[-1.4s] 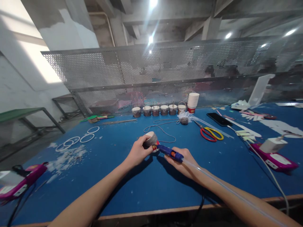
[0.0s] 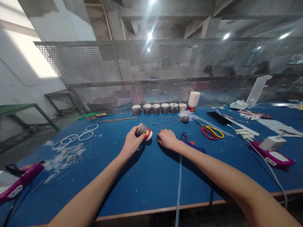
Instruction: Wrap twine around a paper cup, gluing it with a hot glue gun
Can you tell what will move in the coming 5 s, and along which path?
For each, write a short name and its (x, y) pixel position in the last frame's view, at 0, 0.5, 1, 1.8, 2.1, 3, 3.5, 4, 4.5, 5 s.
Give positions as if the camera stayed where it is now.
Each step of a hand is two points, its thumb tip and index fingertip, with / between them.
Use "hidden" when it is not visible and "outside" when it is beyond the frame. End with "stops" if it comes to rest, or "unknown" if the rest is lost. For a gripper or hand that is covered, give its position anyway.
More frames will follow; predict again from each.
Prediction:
red paper cup wrapped in twine: (144, 132) (147, 134) (148, 137) (149, 139) (149, 139) (149, 137) (149, 136) (150, 138) (150, 140) (147, 133)
left hand: (144, 135)/(144, 130) (146, 137)/(147, 132) (148, 141)/(150, 136) (150, 141)/(151, 138) (150, 142)/(151, 139) (153, 144)/(152, 140) (151, 142)/(151, 139) (149, 140)/(151, 137) (150, 139)/(150, 137) (149, 137)/(149, 134)
right hand: (158, 140)/(158, 141) (155, 137)/(154, 139) (155, 139)/(153, 141) (155, 139)/(154, 141) (155, 140)/(153, 142) (155, 142)/(155, 142) (154, 141)/(155, 142) (155, 137)/(156, 140) (161, 125)/(159, 128) (155, 138)/(154, 139)

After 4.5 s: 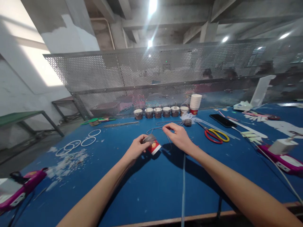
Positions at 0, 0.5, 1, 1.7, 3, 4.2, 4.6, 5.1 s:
red paper cup wrapped in twine: (152, 144) (149, 138) (149, 135) (148, 137) (155, 144) stops
blue hot glue gun: (190, 147) (190, 147) (190, 147) (189, 146) (178, 145) (177, 151) (176, 155) (176, 157)
left hand: (152, 144)/(152, 141) (151, 142)/(150, 138) (149, 139)/(148, 135) (146, 137)/(145, 135) (154, 147)/(155, 143) (156, 151)/(157, 149) stops
right hand: (163, 129)/(161, 132) (157, 143)/(157, 144) (158, 156)/(156, 156) (198, 156)/(194, 148) (177, 152)/(178, 157) (173, 156)/(178, 161) (172, 158)/(179, 163) (174, 160)/(178, 165)

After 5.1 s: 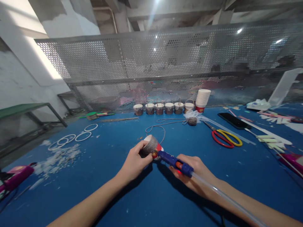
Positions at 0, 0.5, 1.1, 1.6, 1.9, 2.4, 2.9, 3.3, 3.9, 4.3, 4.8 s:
red paper cup wrapped in twine: (152, 146) (152, 147) (153, 148) (153, 148) (153, 150) (153, 150) (153, 150) (154, 150) (157, 151) (159, 154) (161, 159)
blue hot glue gun: (176, 163) (177, 163) (180, 157) (180, 156) (181, 155) (180, 155) (180, 156) (181, 151) (183, 144) (176, 149) (178, 149)
left hand: (154, 154)/(154, 150) (151, 156)/(153, 151) (150, 156)/(152, 153) (150, 157)/(152, 155) (149, 158)/(151, 156) (148, 158)/(151, 155) (148, 159)/(151, 156) (149, 159)/(151, 155) (159, 155)/(158, 154) (163, 160)/(161, 157) (164, 165)/(164, 160)
right hand: (173, 166)/(178, 172) (174, 165)/(180, 173) (174, 162)/(183, 171) (175, 161)/(183, 169) (176, 160)/(183, 168) (176, 159)/(183, 168) (175, 162)/(185, 170) (178, 155)/(186, 164) (172, 154)/(174, 149) (169, 156)/(172, 156) (171, 155)/(173, 155)

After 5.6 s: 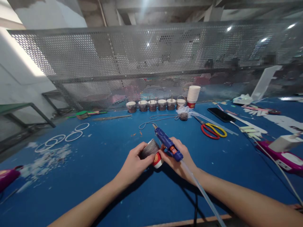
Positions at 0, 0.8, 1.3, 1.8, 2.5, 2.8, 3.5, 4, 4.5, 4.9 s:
red paper cup wrapped in twine: (152, 153) (154, 154) (154, 151) (151, 150) (148, 144) (144, 141) stops
blue hot glue gun: (169, 144) (169, 143) (172, 140) (169, 142) (168, 149) (171, 148) (168, 152) (168, 154) (168, 154) (170, 150)
left hand: (154, 156)/(152, 157) (147, 150)/(150, 156) (146, 149)/(148, 153) (150, 154)/(147, 154) (149, 148)/(147, 151) (145, 146)/(143, 147) (142, 147)/(141, 149) stops
right hand: (161, 151)/(164, 150) (162, 150)/(165, 149) (164, 146)/(166, 147) (162, 149)/(163, 146) (160, 157)/(162, 156) (163, 153)/(166, 156) (162, 157)/(169, 163) (161, 158)/(170, 164) (162, 158)/(171, 164) (162, 156)/(172, 163)

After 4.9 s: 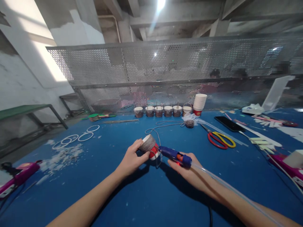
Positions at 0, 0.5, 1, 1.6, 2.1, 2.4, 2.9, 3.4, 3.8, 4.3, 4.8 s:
red paper cup wrapped in twine: (151, 146) (151, 147) (155, 149) (158, 155) (159, 157) (158, 157) (158, 159) (158, 157) (159, 152) stops
blue hot glue gun: (176, 156) (177, 152) (179, 146) (174, 151) (175, 150) (175, 150) (175, 149) (175, 149) (174, 148) (174, 149) (176, 150)
left hand: (148, 152)/(149, 153) (148, 153)/(148, 153) (154, 153)/(154, 154) (159, 156)/(155, 160) (159, 160)/(157, 163) (159, 159)/(155, 163) (158, 159)/(153, 162) (154, 152)/(155, 155) (157, 155)/(158, 160) (154, 158)/(158, 157) (161, 161)/(159, 159)
right hand: (168, 160)/(178, 169) (169, 156)/(182, 168) (167, 155)/(170, 152) (165, 158)/(168, 157) (167, 156)/(170, 156) stops

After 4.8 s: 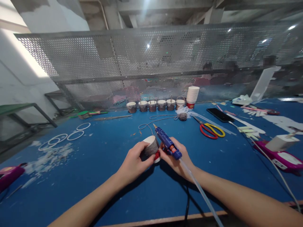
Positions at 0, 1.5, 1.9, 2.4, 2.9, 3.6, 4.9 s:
red paper cup wrapped in twine: (151, 148) (150, 152) (147, 151) (141, 141) (141, 141) (141, 144) (142, 145)
blue hot glue gun: (168, 144) (170, 140) (166, 146) (170, 146) (167, 150) (168, 149) (168, 144)
left hand: (153, 155)/(152, 153) (151, 154)/(146, 155) (149, 150)/(144, 153) (143, 147)/(138, 149) (143, 147)/(137, 149) (143, 148)/(141, 148) (142, 147)/(141, 146)
right hand: (160, 150)/(163, 149) (162, 147)/(164, 146) (157, 153)/(161, 151) (162, 151)/(170, 161) (161, 156)/(170, 163) (161, 155)/(173, 161) (162, 149)/(174, 158)

